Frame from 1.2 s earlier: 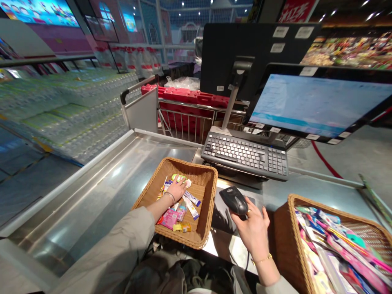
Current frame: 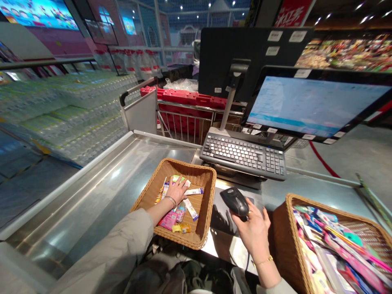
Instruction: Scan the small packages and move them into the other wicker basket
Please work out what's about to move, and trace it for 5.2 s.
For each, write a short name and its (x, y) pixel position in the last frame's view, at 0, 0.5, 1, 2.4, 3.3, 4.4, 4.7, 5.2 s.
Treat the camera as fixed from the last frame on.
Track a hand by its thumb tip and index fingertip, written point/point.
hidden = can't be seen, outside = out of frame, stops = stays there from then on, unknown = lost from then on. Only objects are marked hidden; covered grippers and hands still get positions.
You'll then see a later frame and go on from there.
black handheld barcode scanner: (235, 203) (238, 203) (238, 204) (261, 216) (272, 226) (279, 226) (287, 227) (309, 237)
white and blue candy stick pack: (194, 192) (193, 192) (193, 192) (227, 182) (246, 186) (251, 185) (255, 187) (271, 192)
left hand: (188, 195)/(188, 188) (187, 196)/(188, 190) (187, 192)/(186, 190) (215, 182)/(212, 182) (232, 185)/(230, 184) (238, 185)/(236, 183) (242, 185)/(240, 183) (257, 189)/(255, 187)
right hand: (233, 212)/(235, 208) (236, 212)/(239, 209) (236, 212)/(238, 209) (260, 231)/(260, 225) (273, 243)/(273, 238) (278, 242)/(280, 234) (284, 241)/(287, 232) (303, 251)/(308, 242)

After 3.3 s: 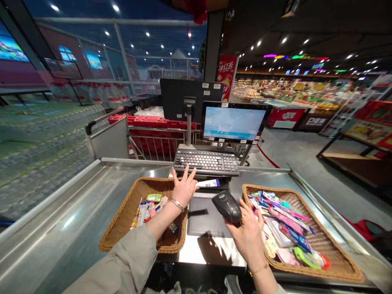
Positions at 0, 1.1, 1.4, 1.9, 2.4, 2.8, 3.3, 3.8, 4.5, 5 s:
black handheld barcode scanner: (227, 207) (231, 205) (236, 204) (249, 207) (267, 215) (283, 224) (311, 236) (344, 252) (373, 269) (332, 240)
white and blue candy stick pack: (208, 184) (211, 182) (214, 182) (225, 184) (239, 186) (250, 190) (266, 197) (277, 204) (299, 217) hidden
left hand: (198, 185)/(197, 185) (202, 184)/(200, 183) (205, 184)/(204, 183) (216, 184)/(214, 183) (228, 186)/(226, 185) (239, 189)/(237, 188) (252, 193)/(249, 192) (263, 197)/(261, 196) (287, 202)/(296, 199) (271, 197)/(273, 182)
right hand: (229, 219)/(229, 216) (232, 217)/(233, 211) (235, 215)/(237, 208) (247, 218)/(250, 211) (262, 224)/(267, 217) (277, 231)/(282, 228) (305, 245)/(307, 244) (333, 257)/(339, 259) (358, 270)/(361, 274) (322, 244)/(328, 245)

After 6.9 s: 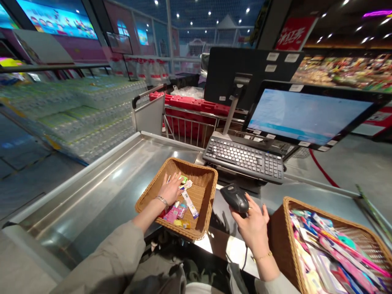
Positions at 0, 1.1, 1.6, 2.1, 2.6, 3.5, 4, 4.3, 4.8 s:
black handheld barcode scanner: (235, 198) (226, 201) (228, 201) (233, 203) (235, 204) (238, 203) (239, 203) (238, 204) (242, 205)
flat pink packet: (172, 214) (172, 214) (173, 215) (187, 198) (188, 194) (188, 194) (191, 187) (195, 185) (204, 182)
left hand: (181, 189)/(184, 179) (168, 209)/(168, 207) (171, 208)/(170, 206) (187, 193)/(186, 191) (186, 204)/(187, 190) (182, 201)/(184, 189) (184, 192)/(187, 182) (187, 190)/(190, 179) (194, 187)/(198, 175)
right hand: (233, 209)/(235, 205) (223, 210)/(227, 207) (226, 210)/(229, 207) (230, 213)/(233, 208) (233, 214)/(236, 210) (236, 212)/(239, 207) (236, 213)/(239, 207) (236, 215)/(239, 207) (240, 217)/(243, 209)

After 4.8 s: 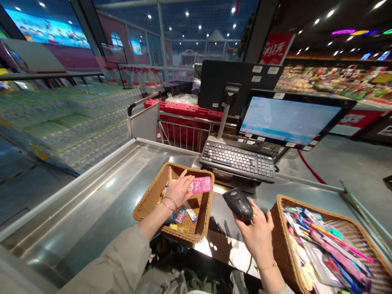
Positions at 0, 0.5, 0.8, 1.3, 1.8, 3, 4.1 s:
black handheld barcode scanner: (238, 204) (243, 206) (249, 209) (260, 214) (267, 215) (285, 223) (349, 267)
flat pink packet: (202, 185) (212, 186) (219, 187) (231, 189) (238, 189) (250, 190) (286, 210)
left hand: (192, 190)/(196, 178) (202, 191)/(206, 178) (210, 192)/(214, 178) (222, 193)/(227, 180) (229, 192)/(235, 179) (242, 194)/(248, 180) (282, 214)/(291, 198)
right hand: (238, 216)/(240, 209) (243, 218)/(246, 210) (248, 220)/(250, 215) (260, 226)/(261, 221) (266, 227)/(268, 220) (280, 234)/(286, 226) (338, 274)/(347, 273)

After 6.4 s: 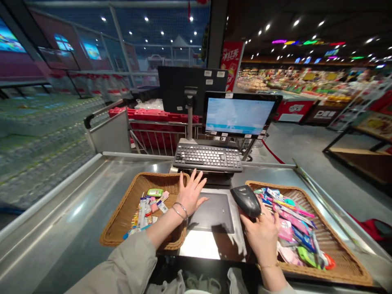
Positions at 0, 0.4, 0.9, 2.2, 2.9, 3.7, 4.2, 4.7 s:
black handheld barcode scanner: (246, 201) (222, 197) (207, 199) (198, 201) (199, 199) (201, 200) (204, 201) (207, 201)
white and orange egg-shaped candy: hidden hidden hidden hidden hidden (144, 227) (148, 206) (153, 214)
left hand: (208, 198)/(207, 180) (187, 202)/(185, 185) (165, 208)/(165, 193) (139, 233)/(146, 217) (133, 238)/(140, 233) (141, 232)/(146, 225) (151, 211)/(151, 202) (154, 221)/(155, 209)
right hand: (242, 211)/(246, 206) (220, 207)/(224, 203) (205, 208)/(209, 204) (197, 210)/(201, 206) (199, 209)/(202, 205) (200, 209)/(203, 204) (202, 210)/(206, 205) (205, 210)/(208, 205)

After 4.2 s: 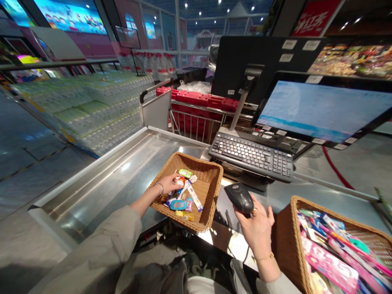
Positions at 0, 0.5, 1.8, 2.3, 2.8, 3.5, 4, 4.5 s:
black handheld barcode scanner: (239, 198) (243, 200) (244, 201) (242, 200) (242, 201) (248, 202) (253, 203) (263, 208)
white and orange egg-shaped candy: (179, 182) (182, 191) (179, 194) (180, 189) (179, 191) (186, 187) (203, 178) (223, 177)
left hand: (182, 187)/(182, 179) (182, 197)/(185, 186) (170, 203)/(179, 198) (179, 195)/(181, 186) (179, 197)/(182, 190) (187, 189)/(188, 185) (200, 183)/(205, 174) (221, 182)/(225, 172)
right hand: (236, 208)/(240, 204) (240, 209)/(244, 204) (242, 209)/(245, 205) (240, 208)/(243, 203) (240, 210)/(243, 205) (246, 213)/(249, 207) (252, 212)/(254, 208) (262, 218)/(266, 212)

